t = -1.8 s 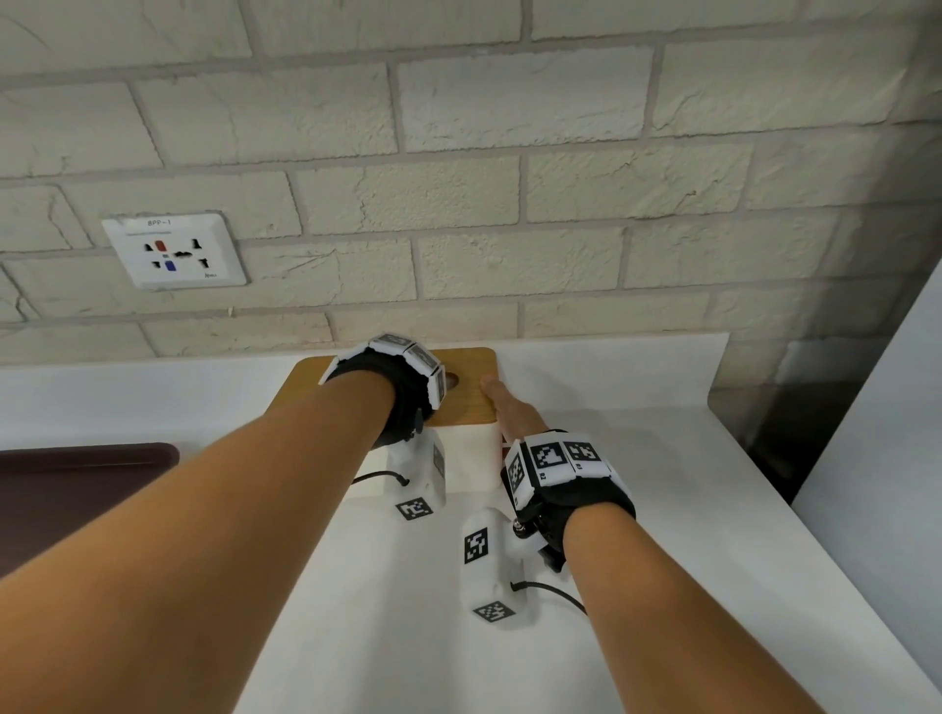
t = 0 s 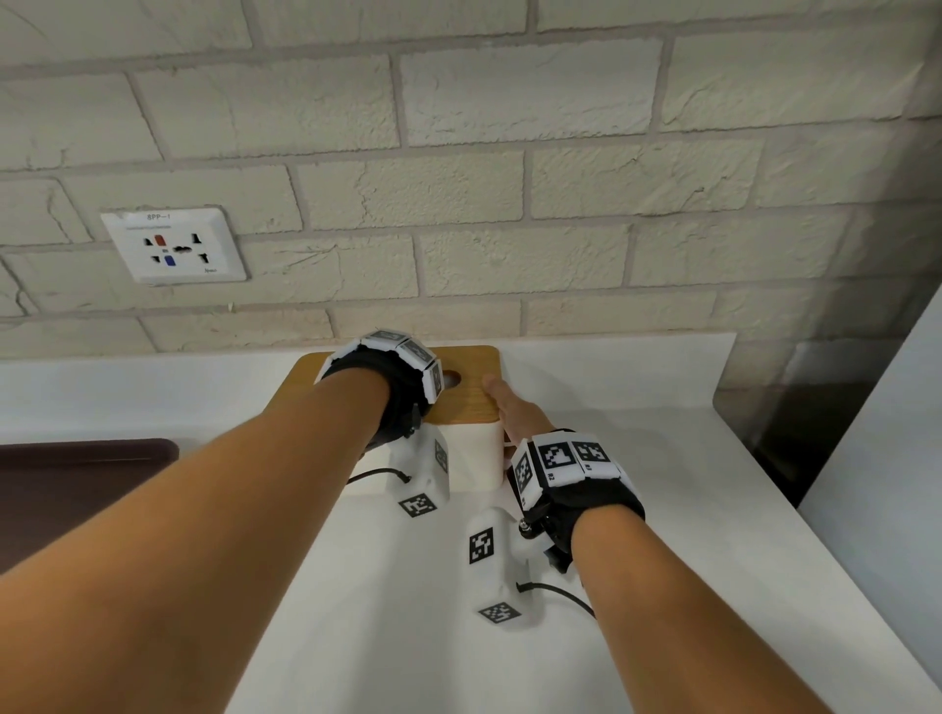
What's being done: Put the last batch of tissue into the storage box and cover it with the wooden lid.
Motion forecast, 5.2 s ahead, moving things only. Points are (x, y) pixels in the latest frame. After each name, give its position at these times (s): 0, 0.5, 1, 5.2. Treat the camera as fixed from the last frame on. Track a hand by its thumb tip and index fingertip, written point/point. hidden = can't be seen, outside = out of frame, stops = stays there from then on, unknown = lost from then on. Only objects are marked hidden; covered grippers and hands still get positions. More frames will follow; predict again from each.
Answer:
right hand: (483, 375)/(475, 416) (484, 377)/(481, 417) (478, 376)/(477, 419) (488, 362)/(499, 383)

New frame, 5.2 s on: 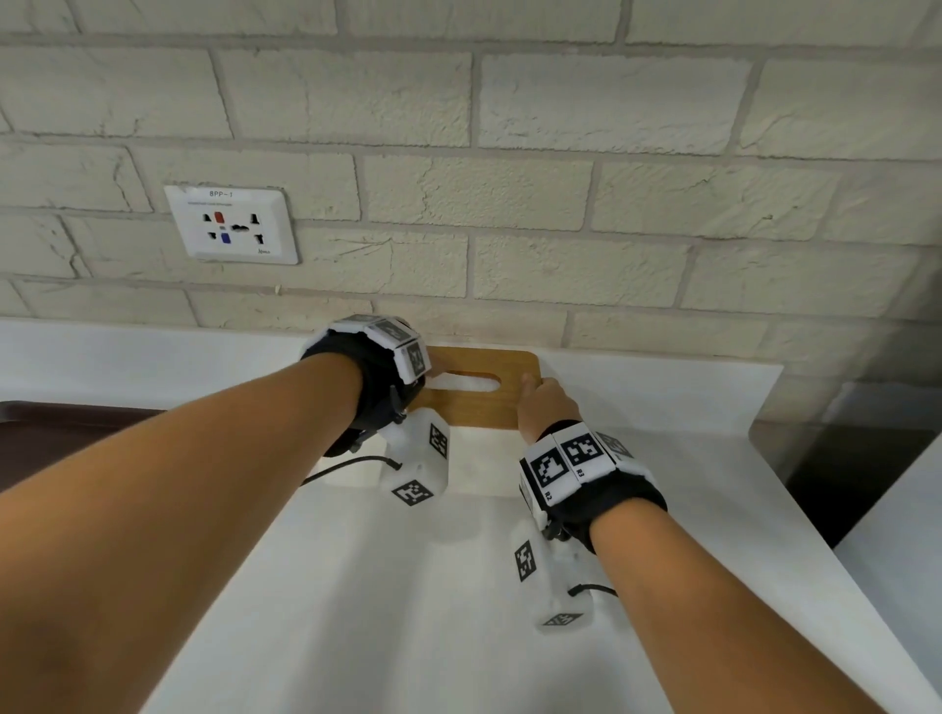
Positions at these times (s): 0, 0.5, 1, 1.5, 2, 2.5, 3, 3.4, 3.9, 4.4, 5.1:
white tissue sheet: hidden (438, 377) (451, 375) (469, 376) (447, 375) (469, 371) (458, 367) (448, 371) (431, 371) stops
right hand: (530, 370)/(536, 392) (445, 378)/(459, 378) (454, 359)/(475, 365) (460, 363)/(475, 367) (450, 368)/(467, 369) (474, 343)/(471, 343) (476, 366)/(492, 361) (493, 353)/(477, 349) (430, 351)/(430, 352) (450, 348)/(453, 353) (495, 355)/(491, 361)

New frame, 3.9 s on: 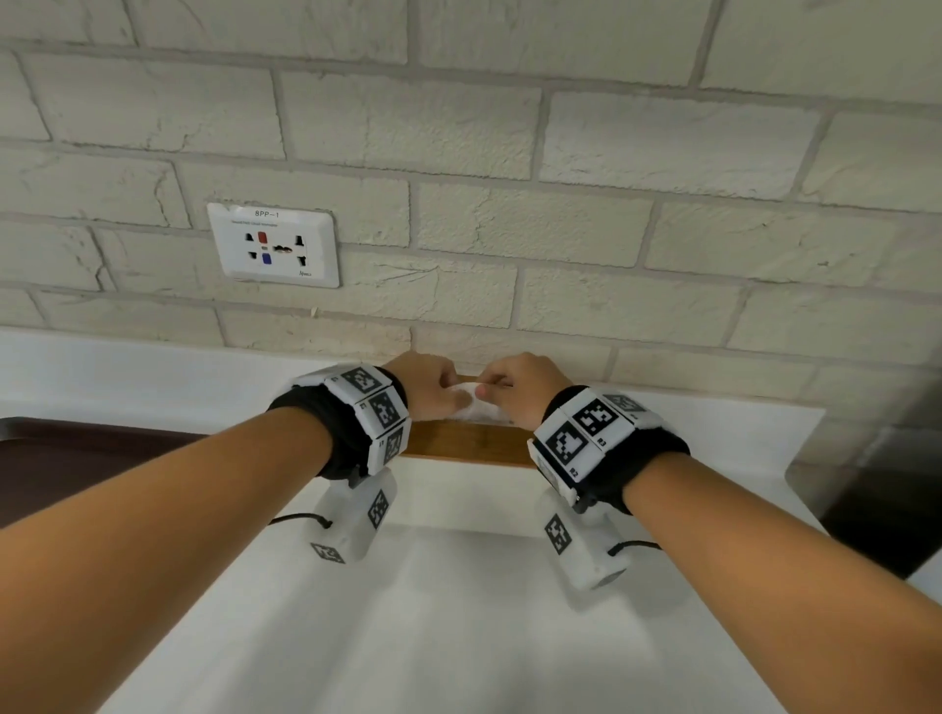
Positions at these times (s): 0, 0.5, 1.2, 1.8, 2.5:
white tissue sheet: (474, 403) (468, 403) (469, 406) (506, 404) (509, 403)
left hand: (468, 395)/(451, 394) (442, 378)/(433, 378) (421, 383)/(423, 394) (505, 373)/(512, 350) (512, 376)/(498, 368)
right hand: (475, 384)/(472, 384) (495, 381)/(493, 385) (541, 389)/(533, 395) (528, 414)/(542, 411) (540, 395)/(548, 391)

